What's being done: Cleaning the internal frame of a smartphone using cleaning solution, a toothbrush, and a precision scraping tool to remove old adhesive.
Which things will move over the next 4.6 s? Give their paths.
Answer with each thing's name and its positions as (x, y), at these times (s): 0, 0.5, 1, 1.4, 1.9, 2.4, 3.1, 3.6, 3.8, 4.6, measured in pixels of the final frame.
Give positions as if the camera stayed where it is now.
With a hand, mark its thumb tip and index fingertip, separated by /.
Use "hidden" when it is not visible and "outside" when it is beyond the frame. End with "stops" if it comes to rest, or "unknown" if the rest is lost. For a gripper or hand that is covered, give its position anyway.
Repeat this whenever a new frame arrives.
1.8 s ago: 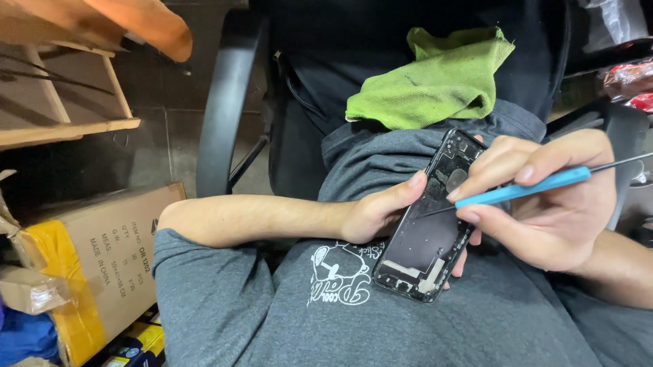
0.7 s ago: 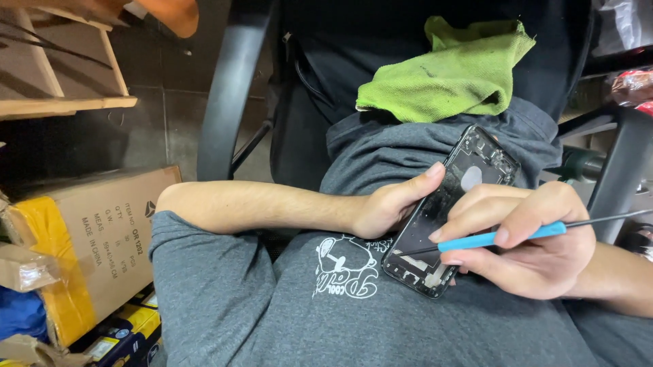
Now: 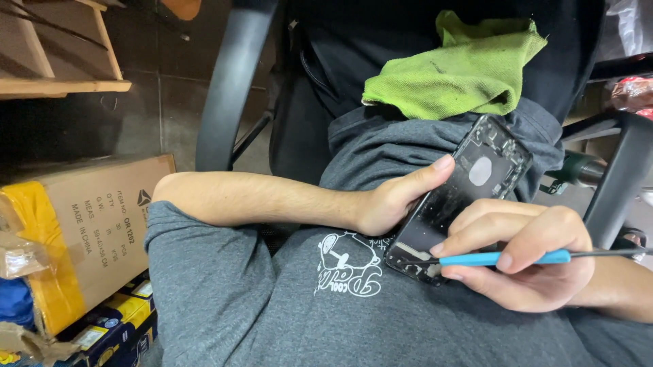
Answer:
black smartphone housing: (458, 200) (442, 124) (430, 120) (419, 153) (405, 119) (410, 109) (416, 104) (411, 104) (410, 103) (403, 102)
blue-handled scraping tool: (505, 259) (519, 234) (543, 211) (552, 211) (539, 182) (533, 179) (513, 189) (562, 188) (561, 204) (522, 259)
left hand: (449, 160)/(487, 213) (381, 140)/(492, 136) (360, 167)/(478, 128) (359, 241)/(434, 101) (349, 171)/(455, 110) (351, 146)/(464, 104) (368, 123)/(461, 101) (368, 122)/(455, 96) (367, 114)/(459, 98) (357, 97)/(456, 88)
right hand: (455, 277)/(510, 260) (468, 247)/(529, 237) (486, 227)/(557, 210) (490, 219)/(556, 214) (483, 204)/(551, 178) (477, 201)/(541, 177) (466, 209)/(524, 188) (496, 194)/(570, 182) (496, 207)/(559, 211) (477, 228)/(512, 257)

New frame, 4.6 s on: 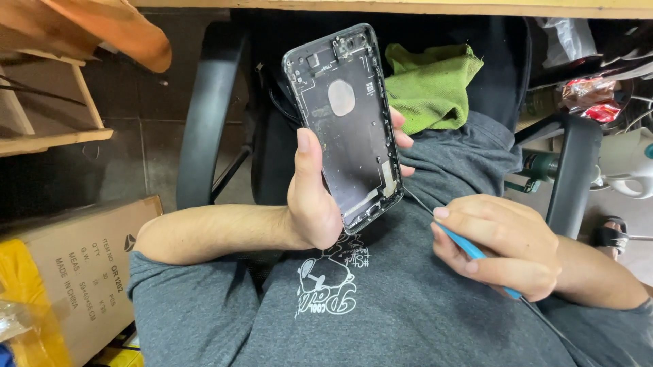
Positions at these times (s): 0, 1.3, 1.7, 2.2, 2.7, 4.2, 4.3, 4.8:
black smartphone housing: (348, 129) (341, 123) (341, 126) (351, 135) (357, 142) (391, 211) (393, 215) (396, 219)
blue-handled scraping tool: (479, 258) (457, 274) (449, 274) (447, 273) (446, 267) (460, 274) (463, 280) (475, 284)
left hand: (304, 131)/(394, 112) (294, 117)/(384, 103) (295, 138)/(389, 114) (306, 125)/(399, 122) (313, 133)/(404, 131) (362, 201)/(419, 197) (366, 207)/(425, 217) (370, 215)/(426, 216)
right hand: (439, 234)/(467, 258) (440, 233)/(461, 278) (434, 243)/(453, 275) (437, 244)/(450, 273) (434, 240)/(446, 265) (441, 233)/(470, 280) (442, 237)/(473, 288) (469, 278)/(463, 254)

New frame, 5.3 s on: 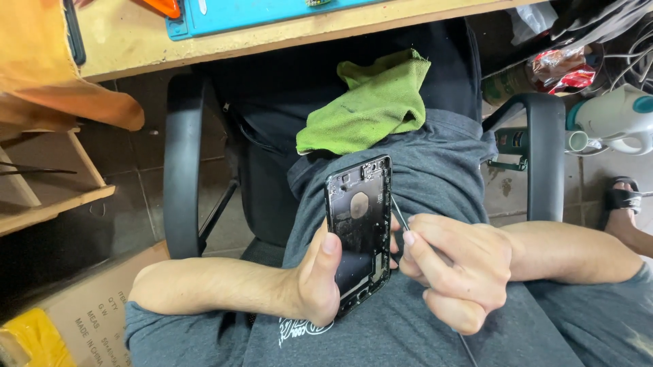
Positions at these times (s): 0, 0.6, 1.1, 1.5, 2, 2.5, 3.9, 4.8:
blue-handled scraping tool: (437, 285) (430, 273) (448, 272) (452, 265) (450, 255) (455, 259) (481, 269) (442, 120)
left hand: (332, 236)/(391, 230) (337, 240)/(392, 227) (337, 238)/(396, 230) (338, 237)/(397, 230) (338, 238)/(398, 231) (339, 235)/(399, 231) (341, 230)/(398, 228) (347, 228)/(389, 220)
right hand: (421, 256)/(446, 291) (417, 233)/(440, 275) (421, 238)/(462, 275) (422, 234)/(462, 270) (429, 220)/(459, 259) (429, 230)/(461, 261) (432, 238)/(477, 256) (398, 177)/(395, 149)

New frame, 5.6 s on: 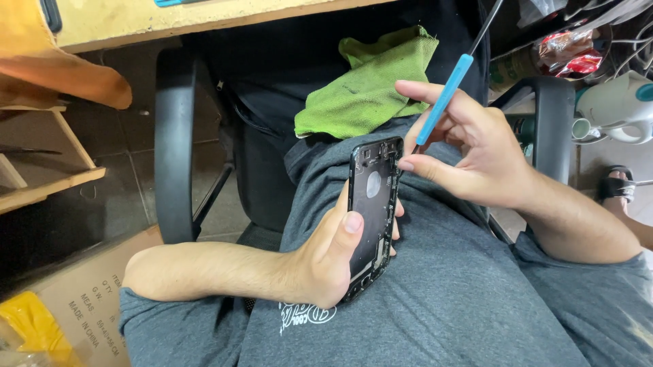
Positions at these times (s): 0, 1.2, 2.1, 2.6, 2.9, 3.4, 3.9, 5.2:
blue-handled scraping tool: (444, 100) (443, 124) (469, 146) (524, 71) (540, 118) (518, 149) (441, 150) (495, 147)
right hand: (401, 165)/(402, 86) (401, 178)/(399, 118) (410, 183)/(429, 166) (464, 136)/(536, 48) (522, 159)/(517, 150) (508, 152)/(524, 132) (429, 183)/(407, 123) (433, 171)/(467, 151)

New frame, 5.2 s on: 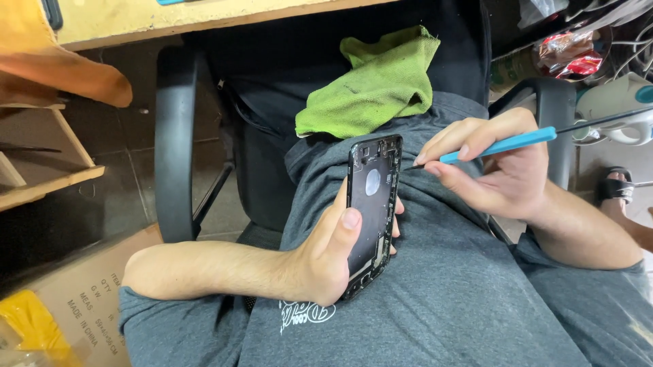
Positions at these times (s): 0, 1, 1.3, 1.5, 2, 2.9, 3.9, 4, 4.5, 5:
blue-handled scraping tool: (498, 147) (497, 212) (498, 214) (499, 209) (498, 214) (505, 206) (518, 211) (517, 212) (516, 213) (522, 214)
left hand: (354, 211)/(390, 195) (353, 210)/(393, 202) (353, 210)/(393, 203) (352, 210)/(393, 202) (353, 211)/(391, 199) (351, 211)/(391, 197) (353, 218)/(406, 215) stops
right hand: (435, 171)/(469, 150) (427, 197)/(465, 211) (430, 200)/(462, 214) (430, 198)/(466, 209) (428, 200)/(459, 215) (433, 198)/(476, 205) (440, 198)/(483, 207) (438, 198)/(480, 209) (440, 193)/(485, 209) (442, 198)/(487, 211)

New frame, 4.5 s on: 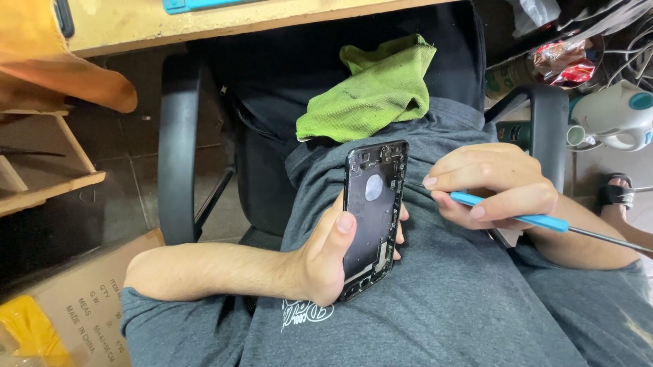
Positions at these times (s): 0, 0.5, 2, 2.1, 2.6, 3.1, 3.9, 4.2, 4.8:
blue-handled scraping tool: (509, 212) (515, 214) (516, 214) (515, 215) (514, 215) (509, 220) (505, 228) (500, 233) (498, 233)
right hand: (436, 194)/(479, 208) (439, 199)/(481, 211) (439, 199)/(485, 212) (439, 200)/(482, 212) (436, 196)/(467, 209) (432, 196)/(428, 195) (432, 212)/(439, 211) (428, 217)/(428, 209) (425, 217)/(436, 216)

